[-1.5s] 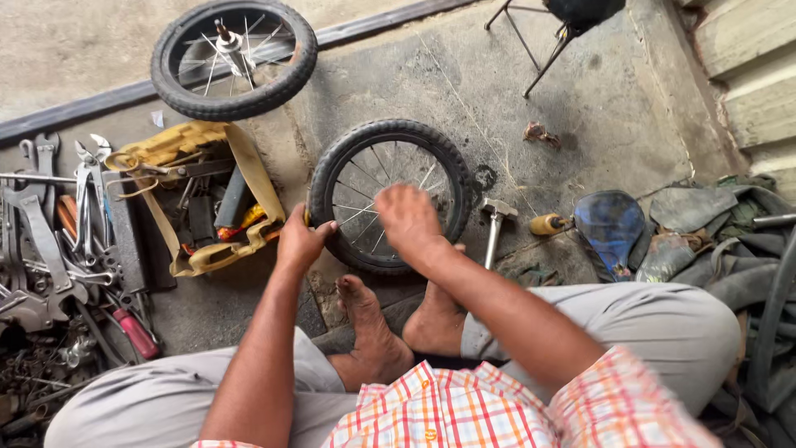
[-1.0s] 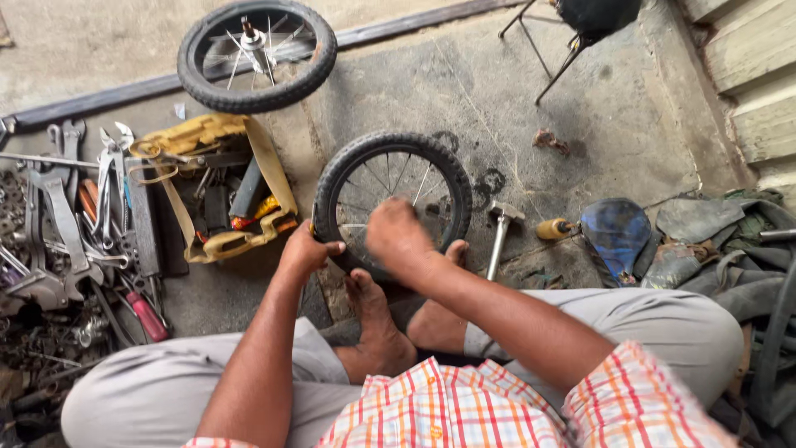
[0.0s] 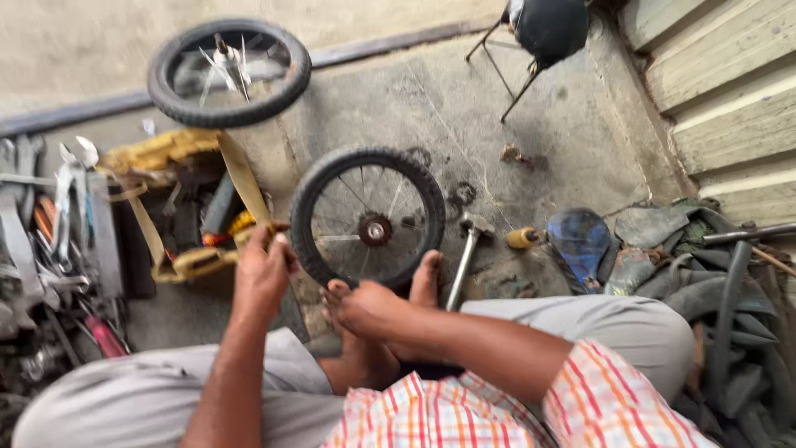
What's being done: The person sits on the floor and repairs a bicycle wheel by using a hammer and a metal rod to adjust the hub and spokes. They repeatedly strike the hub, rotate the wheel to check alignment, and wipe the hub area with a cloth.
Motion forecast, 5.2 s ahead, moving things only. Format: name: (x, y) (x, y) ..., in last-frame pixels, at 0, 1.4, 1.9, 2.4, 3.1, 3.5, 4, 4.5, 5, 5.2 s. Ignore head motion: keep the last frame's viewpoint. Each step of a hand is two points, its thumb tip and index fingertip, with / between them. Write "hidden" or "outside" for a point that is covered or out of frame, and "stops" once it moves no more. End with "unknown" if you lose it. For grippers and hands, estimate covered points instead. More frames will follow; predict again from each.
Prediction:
thin metal rod with yellow grip: (272, 231) hidden (295, 230) (295, 227) (300, 232) (300, 232) (298, 238) (296, 246) (285, 229) (276, 225)
left hand: (282, 239)/(288, 230) (303, 227)/(302, 229) (306, 229)/(304, 231) (305, 231)/(298, 223) (306, 235)/(301, 231) (305, 237)/(301, 239) (305, 239)/(299, 241) (291, 224)/(295, 224) (279, 216)/(288, 211) (278, 214)/(284, 211)
right hand: (333, 310)/(337, 303) (346, 299)/(346, 284) (351, 286)/(355, 273) (345, 285)/(348, 271) (364, 238)/(385, 213) (364, 238)/(386, 213) (362, 243)/(379, 222) (366, 244)/(384, 219) (368, 241)/(387, 215) (350, 292)/(356, 286)

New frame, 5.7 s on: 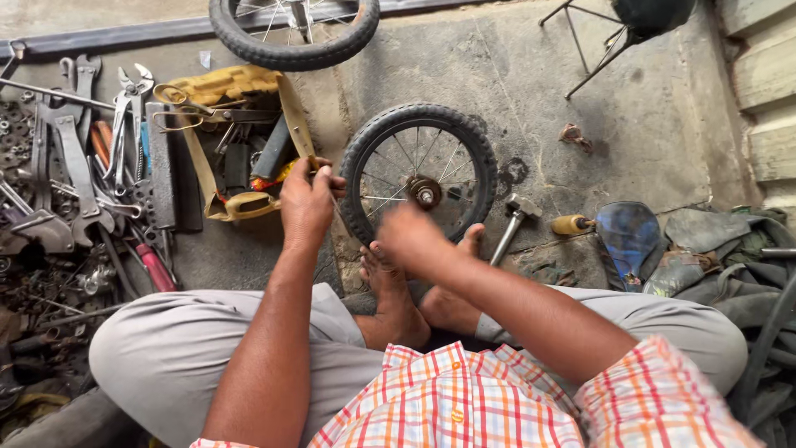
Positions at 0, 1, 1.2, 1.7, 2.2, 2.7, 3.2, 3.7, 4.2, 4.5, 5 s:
steel hammer: (510, 230) (510, 230) (510, 230) (495, 238) (527, 206) (568, 206) (586, 168) (577, 131) (541, 147) (561, 106) (522, 242)
thin metal rod with yellow grip: (315, 167) (322, 161) (321, 169) (399, 146) (431, 151) (442, 159) (451, 159) (445, 154) (429, 160) (425, 155) (393, 166)
left hand: (324, 169)/(328, 167) (332, 169)/(337, 167) (333, 171)/(335, 167) (403, 154)/(403, 148) (432, 165)/(428, 157) (447, 171)/(437, 163) (447, 169)/(453, 153) (441, 171)/(436, 159) (435, 170)/(424, 161) (429, 170)/(424, 154) (395, 176)/(395, 162)
right hand: (380, 248)/(392, 238) (380, 254)/(383, 248) (429, 235)/(437, 236) (486, 233)/(504, 234) (516, 187)/(513, 186) (523, 184)/(516, 181) (540, 166)/(552, 154) (526, 153)/(538, 141) (508, 145)/(521, 127) (500, 126)/(509, 112) (506, 217)/(510, 221)

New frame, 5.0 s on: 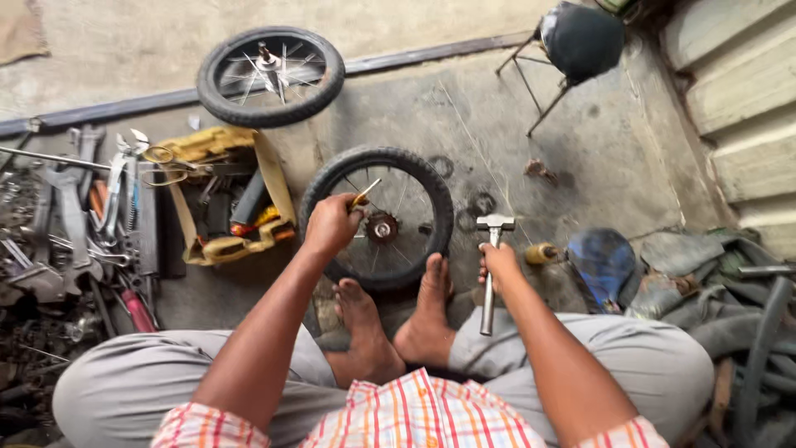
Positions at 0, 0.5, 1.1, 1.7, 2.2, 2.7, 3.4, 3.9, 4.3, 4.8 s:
thin metal rod with yellow grip: (358, 200) (304, 241) (285, 234) (297, 221) (296, 231) (297, 234) (304, 236) stops
left hand: (361, 210)/(361, 197) (319, 244)/(322, 245) (297, 232)/(293, 230) (306, 229)/(299, 225) (305, 238)/(297, 235) (312, 235)/(290, 226) (319, 242)/(299, 233) (319, 242)/(299, 232) (321, 241)/(303, 231) (323, 242)/(307, 233)
right hand: (481, 245)/(486, 249) (437, 239)/(455, 226) (358, 249)/(360, 226) (366, 240)/(361, 203) (366, 241)/(358, 206) (354, 251)/(366, 215) (363, 239)/(380, 208) (372, 228)/(390, 210) (370, 233)/(380, 219) (356, 238)/(368, 220)

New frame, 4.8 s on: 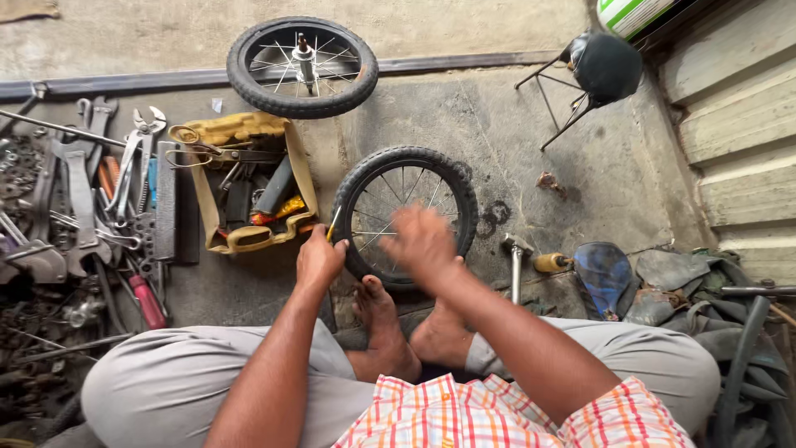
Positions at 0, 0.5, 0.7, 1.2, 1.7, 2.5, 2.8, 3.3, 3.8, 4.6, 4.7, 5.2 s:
small bicycle wheel with rusty sprocket: (405, 219) (404, 221) (404, 223) (408, 227) (404, 222) (402, 219) (403, 219) (402, 201) (397, 236) (400, 207) (404, 212) (419, 224)
left hand: (345, 244)/(327, 234) (345, 246)/(326, 236) (345, 246)/(324, 236) (349, 238)/(345, 244) (343, 233)/(341, 243) (346, 247)/(341, 252) (348, 247)/(341, 252) (343, 225)/(340, 231) (341, 248)/(337, 252) (345, 231)/(338, 230) (350, 234)/(343, 231) (355, 241)/(356, 242)
right hand: (386, 243)/(398, 226) (387, 260)/(395, 258) (405, 235)/(423, 214) (462, 240)/(483, 224) (467, 221)/(474, 215) (466, 224)/(474, 210) (466, 225)/(472, 212) (468, 202)/(475, 189) (462, 229)/(472, 220) (455, 184)/(472, 182) (448, 185)/(466, 180) (482, 219)/(495, 213)

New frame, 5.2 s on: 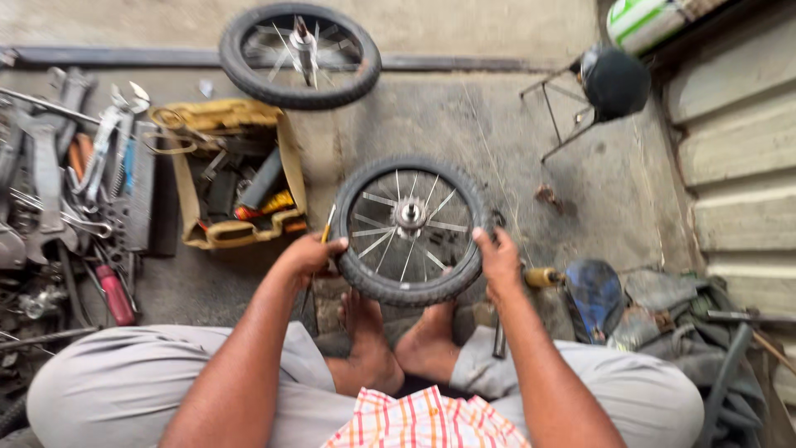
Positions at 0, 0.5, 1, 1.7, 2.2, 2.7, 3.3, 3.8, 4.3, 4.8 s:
small bicycle wheel with rusty sprocket: (412, 230) (436, 215) (437, 221) (436, 224) (437, 224) (437, 219) stops
left hand: (345, 242)/(345, 243) (356, 236)/(360, 226) (358, 236)/(362, 231) (357, 237)/(362, 234) (358, 236)/(360, 233) (357, 238)/(360, 232) (358, 239)/(359, 232) (357, 237)/(356, 226) (357, 239)/(358, 227) (356, 242)/(357, 233)
right hand: (477, 231)/(489, 226) (511, 236)/(520, 226) (513, 235)/(520, 229) (515, 237)/(520, 233) (515, 239)/(519, 235) (515, 239)/(522, 231) (512, 241)/(523, 230) (509, 241)/(512, 236) (508, 243)/(509, 239) (507, 240)/(517, 230)

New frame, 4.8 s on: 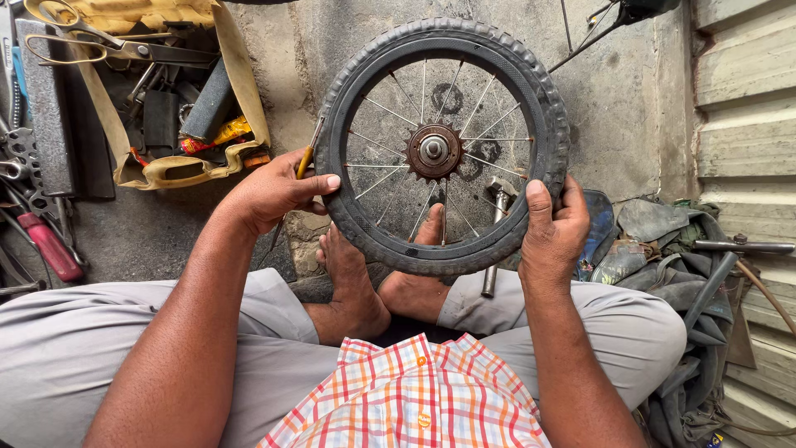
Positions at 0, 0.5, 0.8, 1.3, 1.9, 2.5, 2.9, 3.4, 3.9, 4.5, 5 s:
small bicycle wheel with rusty sprocket: (440, 147) (440, 155) (441, 155) (437, 160) (436, 162) (438, 158) (416, 124) (397, 144) (399, 134) (401, 144) (395, 137)
thin metal rod with yellow grip: (305, 163) (306, 165) (306, 165) (305, 162) (303, 159) (304, 161) (293, 149) (306, 154) (309, 147) (312, 155) (297, 156)
left hand: (337, 182)/(340, 168) (339, 181)/(342, 168) (339, 181)/(342, 170) (339, 179)/(343, 168) (339, 176)/(341, 168) (339, 176)/(342, 165) (329, 168)/(324, 148) (336, 175)/(316, 156) (338, 166)/(316, 147) (339, 170)/(317, 151) (329, 173)/(314, 155)
right hand: (536, 185)/(546, 169) (538, 183)/(541, 175) (538, 181)/(539, 176) (541, 181)/(535, 185) (541, 182)/(532, 185) (541, 182)/(535, 184) (497, 166)/(501, 162) (451, 147)/(472, 143) (398, 155)/(412, 120) (401, 155)/(431, 128) (396, 162)/(419, 137)

